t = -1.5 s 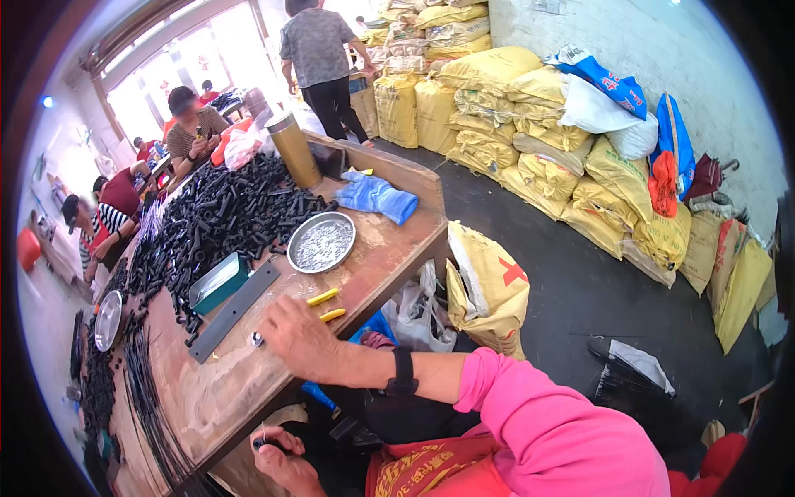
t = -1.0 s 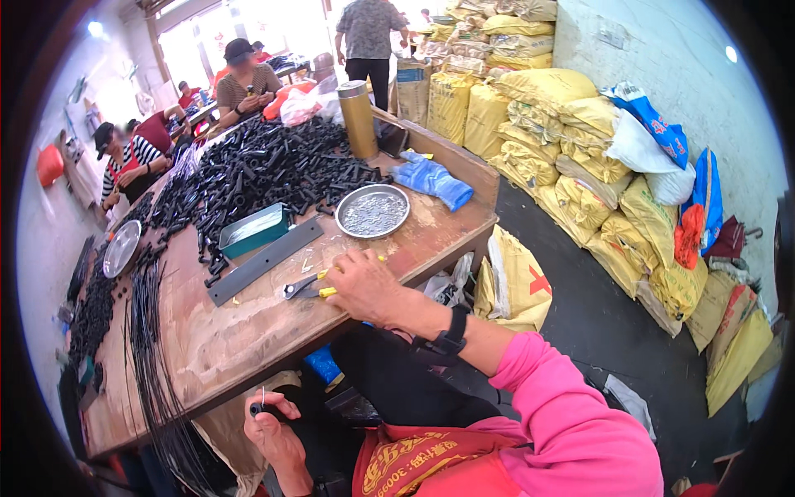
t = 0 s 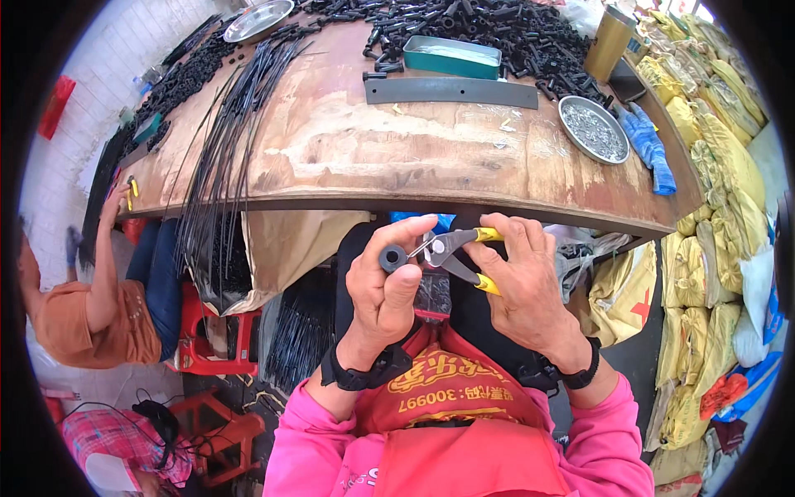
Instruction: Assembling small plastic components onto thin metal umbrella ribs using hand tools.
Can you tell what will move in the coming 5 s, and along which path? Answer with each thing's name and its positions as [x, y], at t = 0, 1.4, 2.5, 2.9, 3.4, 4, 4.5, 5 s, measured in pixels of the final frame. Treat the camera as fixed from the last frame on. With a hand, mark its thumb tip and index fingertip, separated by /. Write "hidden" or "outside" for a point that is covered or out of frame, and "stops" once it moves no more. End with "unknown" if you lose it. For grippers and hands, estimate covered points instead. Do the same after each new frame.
yellow-handled end-cutting pliers: [475, 256] [473, 359] [457, 288] [438, 329] [441, 337] [436, 350] [537, 201] [603, 116]
bundle of black umbrella ribs with plastic hub: [395, 258] [426, 317] [385, 279] [377, 278] [386, 275] [378, 287] [380, 262] [403, 274]
left hand: [413, 272]/[421, 218] [435, 349]/[444, 303] [392, 292]/[404, 263] [371, 294]/[404, 273] [360, 286]/[421, 278] [361, 302]/[421, 292] [370, 274]/[416, 240] [415, 282]/[437, 264]
right hand: [492, 278]/[471, 244] [491, 415]/[455, 391] [470, 307]/[482, 278] [447, 390]/[435, 342] [458, 372]/[454, 374] [471, 362]/[452, 378] [529, 244]/[521, 222] [615, 135]/[617, 133]

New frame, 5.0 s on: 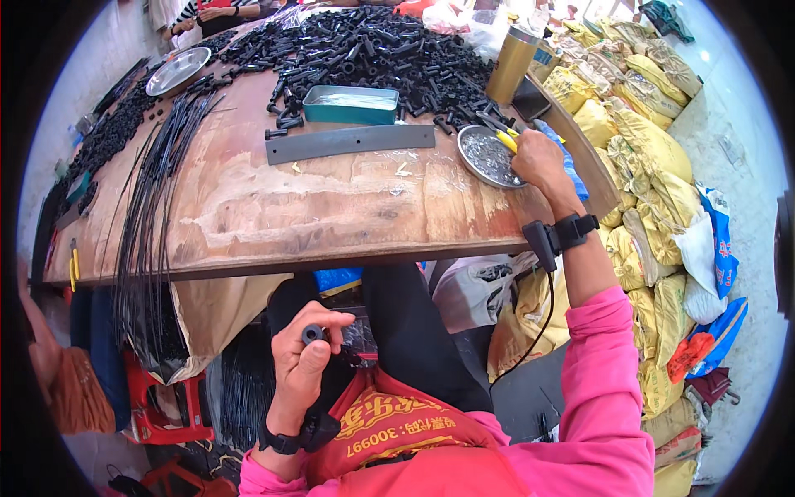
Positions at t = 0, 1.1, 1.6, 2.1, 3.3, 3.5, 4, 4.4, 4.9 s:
yellow-handled end-cutting pliers: [504, 138] [518, 109] [346, 256] [363, 250] [364, 265] stops
bundle of black umbrella ribs with plastic hub: [314, 334] [304, 315] [332, 312] [328, 311] [315, 320] stops
left hand: [325, 342]/[347, 319] [302, 323]/[338, 300] [329, 322]/[355, 283] [322, 316]/[354, 290] [303, 334]/[346, 306] [304, 334]/[345, 306] [302, 333]/[342, 307] [304, 330]/[341, 307] [306, 328]/[342, 304]
right hand: [518, 154]/[520, 152] [499, 140]/[501, 142] [346, 285]/[353, 275] [359, 294]/[353, 277] [340, 315]/[340, 309] stops

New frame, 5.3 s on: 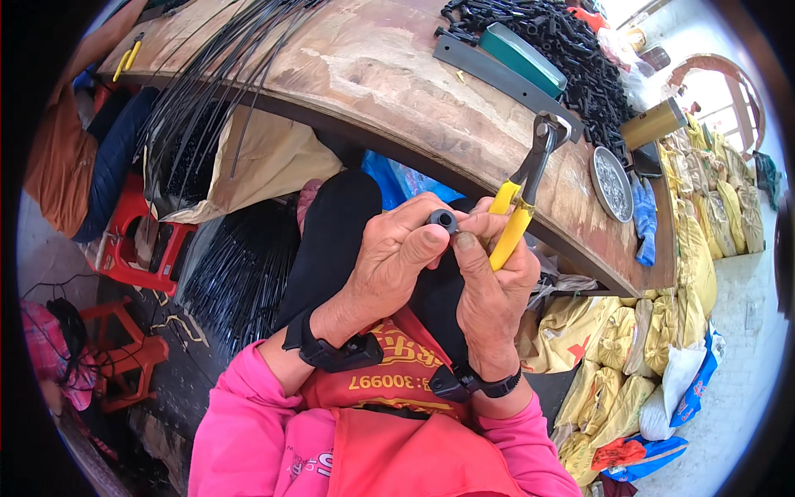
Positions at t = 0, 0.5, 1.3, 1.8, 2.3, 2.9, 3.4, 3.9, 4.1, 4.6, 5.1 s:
yellow-handled end-cutting pliers: [518, 196] [519, 196] [517, 198] [484, 219] [464, 263] [467, 273] [468, 281] [467, 292] [512, 242] [548, 182] [548, 182]
bundle of black umbrella ribs with plastic hub: [442, 223] [445, 222] [439, 227] [391, 212] [392, 205] [403, 209] [401, 204] [409, 220] [424, 215] [425, 270] [444, 265]
right hand: [455, 234]/[461, 228] [460, 232]/[465, 226] [450, 234]/[460, 231] [451, 266]/[466, 257] [478, 305]/[463, 248] [472, 314]/[474, 289] [462, 325]/[455, 289] [469, 339]/[473, 342] [505, 288]/[519, 263] [458, 289]/[460, 241] [473, 270]/[440, 247]

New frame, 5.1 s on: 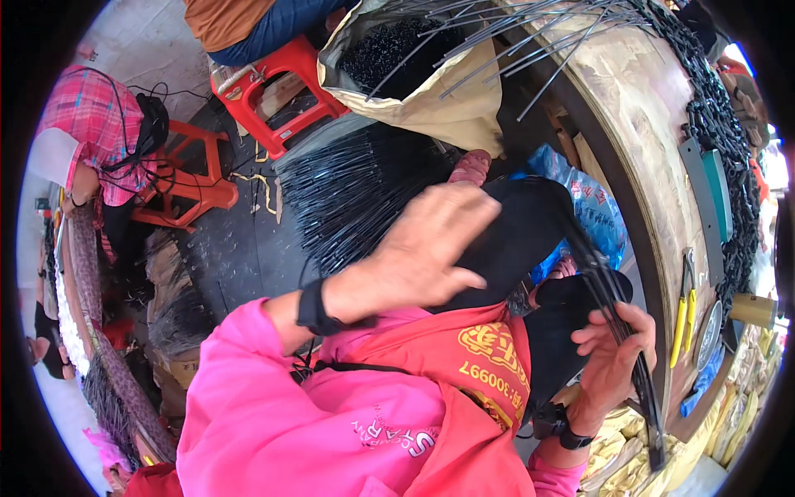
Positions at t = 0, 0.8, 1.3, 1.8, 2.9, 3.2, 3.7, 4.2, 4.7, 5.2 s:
bundle of black umbrella ribs with plastic hub: [617, 317] [377, 217] [420, 212] [419, 229] hidden hidden hidden hidden hidden hidden
left hand: [474, 279]/[494, 207] [362, 255]/[353, 222] [413, 237]/[408, 193] [408, 246]/[403, 221] [562, 186]/[564, 167] [552, 205]/[566, 175] [582, 304]/[622, 275] [515, 312]/[557, 288] [515, 308]/[547, 280] [474, 304]/[520, 284]
right hand: [642, 336]/[615, 299] [513, 246]/[498, 236] [502, 253]/[489, 244] [503, 272]/[495, 258] [534, 416]/[538, 406] [525, 380]/[535, 379] [564, 378]/[569, 375] [682, 404]/[684, 393] [742, 290]/[745, 292] [721, 274]/[717, 293]

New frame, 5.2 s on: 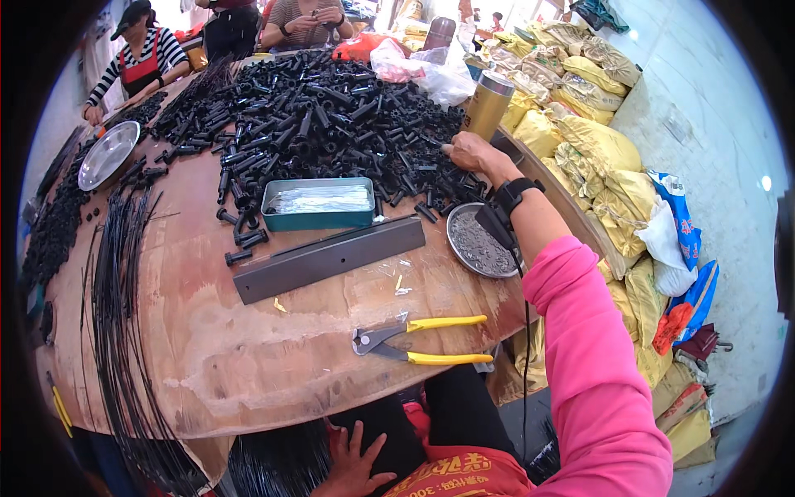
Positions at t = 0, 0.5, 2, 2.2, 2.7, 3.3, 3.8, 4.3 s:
handful of small black plastic caps: hidden hidden [437, 158] [435, 137] [356, 274] [377, 289] stops
right hand: [439, 148]/[459, 155] [425, 159]/[450, 160] [441, 156]/[441, 148] [427, 142]/[423, 135] [357, 294]/[339, 268] [427, 301]/[419, 272] [428, 274]/[414, 267] [338, 280]/[336, 271]

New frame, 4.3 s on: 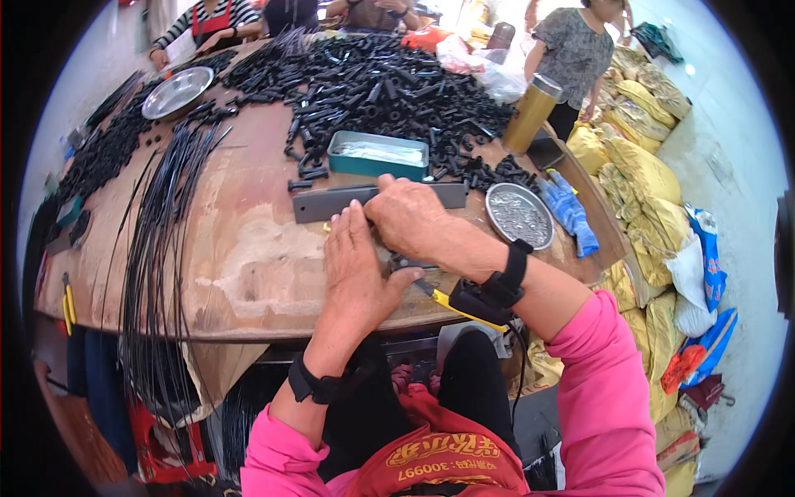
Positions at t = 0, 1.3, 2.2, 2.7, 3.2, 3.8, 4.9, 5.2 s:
small black plastic cap: hidden hidden hidden hidden hidden hidden [478, 158] [493, 139]
right hand: [382, 221]/[381, 215] [485, 179]/[486, 173] [513, 160]/[515, 159] [496, 168]/[489, 158] [496, 173]/[476, 153] [497, 158]/[493, 144] [479, 168]/[473, 153] [492, 149]/[487, 136]

